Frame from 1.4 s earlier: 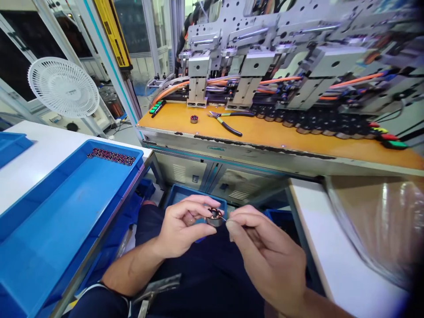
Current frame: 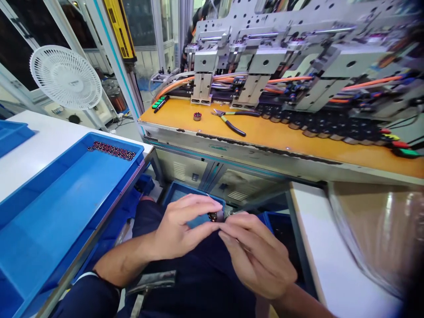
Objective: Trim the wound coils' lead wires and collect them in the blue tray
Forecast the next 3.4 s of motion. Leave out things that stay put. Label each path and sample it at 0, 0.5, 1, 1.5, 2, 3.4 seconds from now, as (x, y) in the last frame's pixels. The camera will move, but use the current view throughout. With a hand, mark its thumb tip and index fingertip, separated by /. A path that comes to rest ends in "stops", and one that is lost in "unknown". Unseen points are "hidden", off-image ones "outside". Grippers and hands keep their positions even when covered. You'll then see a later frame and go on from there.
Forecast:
wound stator coil: (216, 215) (204, 216) (200, 218) (174, 202) (177, 198) (190, 207)
green and black wire cutters: (229, 118) (229, 118) (229, 118) (225, 117) (238, 211) (217, 231)
left hand: (219, 229)/(226, 211) (209, 225)/(216, 215) (200, 231)/(210, 228) (175, 212)/(180, 207) (179, 205)/(183, 200) (191, 219)/(191, 211)
right hand: (224, 231)/(220, 229) (263, 228)/(263, 216) (216, 214)/(223, 230) (216, 121)/(224, 122) (231, 218)/(226, 198) (215, 244)/(207, 219)

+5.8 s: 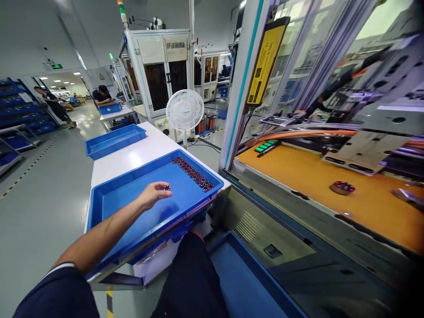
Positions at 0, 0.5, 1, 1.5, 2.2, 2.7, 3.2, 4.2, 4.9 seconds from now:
wound stator coil: (167, 188) (175, 165) (177, 161) hidden hidden hidden hidden hidden hidden
wound stator coil: (343, 187) (343, 187) (343, 187) (342, 184) outside outside outside outside outside
green and black wire cutters: (411, 198) (411, 198) outside outside outside stops
left hand: (172, 187)/(172, 186) (177, 163)/(174, 162) (186, 157)/(183, 154) (372, 187)/(356, 171) outside outside outside outside unknown

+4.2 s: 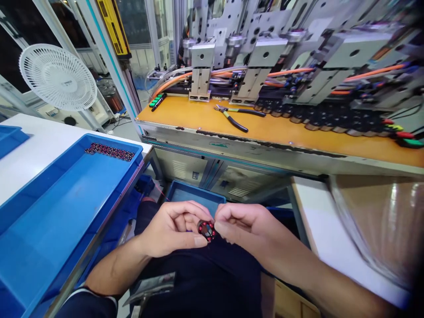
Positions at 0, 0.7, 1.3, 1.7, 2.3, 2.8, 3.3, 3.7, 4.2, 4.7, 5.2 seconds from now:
wound stator coil: (207, 231) (216, 249) (211, 237) (210, 237) (206, 240) (209, 246) (210, 239) (216, 234) (220, 231) (225, 239) (224, 227)
left hand: (207, 247)/(210, 223) (212, 268)/(220, 240) (212, 257)/(218, 227) (209, 259)/(214, 224) (207, 279)/(211, 234) (205, 275)/(216, 240) (210, 265)/(216, 234) (219, 268)/(221, 221) (214, 245)/(219, 226) (207, 264)/(197, 235) (222, 242)/(222, 223)
right hand: (213, 227)/(226, 238) (206, 229)/(216, 236) (216, 229)/(220, 242) (218, 232)/(226, 251) (226, 260)/(234, 270) (225, 257)/(217, 253) (227, 241)/(219, 248) (232, 236)/(226, 242) (233, 236)/(230, 241) (239, 236)/(234, 242) (239, 233)/(235, 236)

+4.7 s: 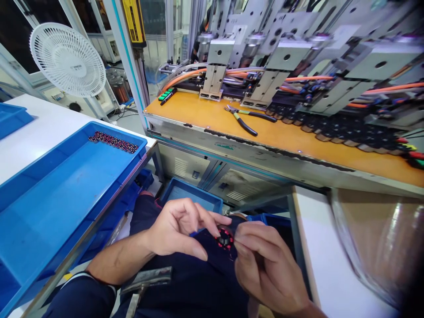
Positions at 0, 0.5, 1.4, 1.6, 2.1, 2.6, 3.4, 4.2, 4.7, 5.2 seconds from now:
wound stator coil: (225, 238) (226, 227) (223, 217) (217, 225) (222, 214) (229, 220) (222, 210) (228, 212) (223, 219) (211, 214)
left hand: (208, 261)/(199, 231) (224, 242)/(224, 222) (209, 245)/(213, 218) (203, 226)/(201, 206) (217, 236)/(211, 213) (222, 220)/(226, 218) (221, 226)/(218, 208) (233, 240)/(230, 204) (225, 231)/(231, 213) (215, 224)/(225, 216)
right hand: (241, 237)/(236, 242) (241, 234)/(237, 237) (236, 223)/(235, 222) (233, 222)/(229, 224) (242, 219)/(238, 220) (246, 223)/(242, 227) (229, 220)/(231, 231) (230, 217)/(233, 216) (234, 229)/(231, 229) unknown

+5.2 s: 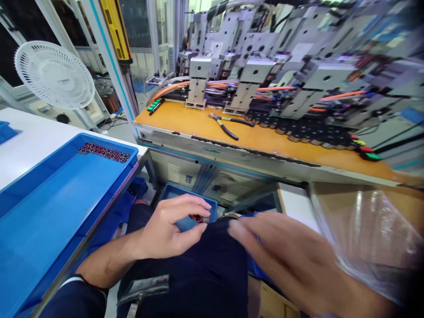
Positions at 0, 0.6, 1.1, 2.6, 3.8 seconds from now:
wound stator coil: (200, 217) (188, 209) (169, 194) (184, 199) (182, 210)
green and black wire cutters: (225, 124) (223, 122) (232, 141) (211, 230) (216, 250)
left hand: (204, 226)/(213, 217) (189, 219)/(196, 216) (172, 201)/(176, 197) (186, 208)/(189, 202) (181, 218)/(184, 206)

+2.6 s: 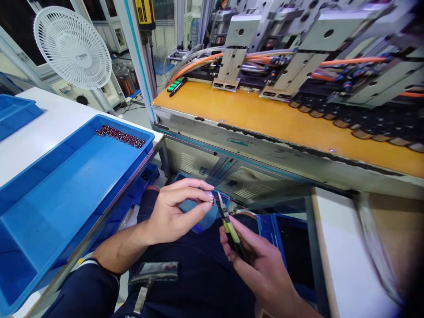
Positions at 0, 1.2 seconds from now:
wound stator coil: (208, 197) (206, 210)
green and black wire cutters: (230, 230) (234, 256)
left hand: (209, 207)/(215, 202) (202, 218)/(209, 207)
right hand: (227, 246)/(222, 216) (245, 299)/(226, 243)

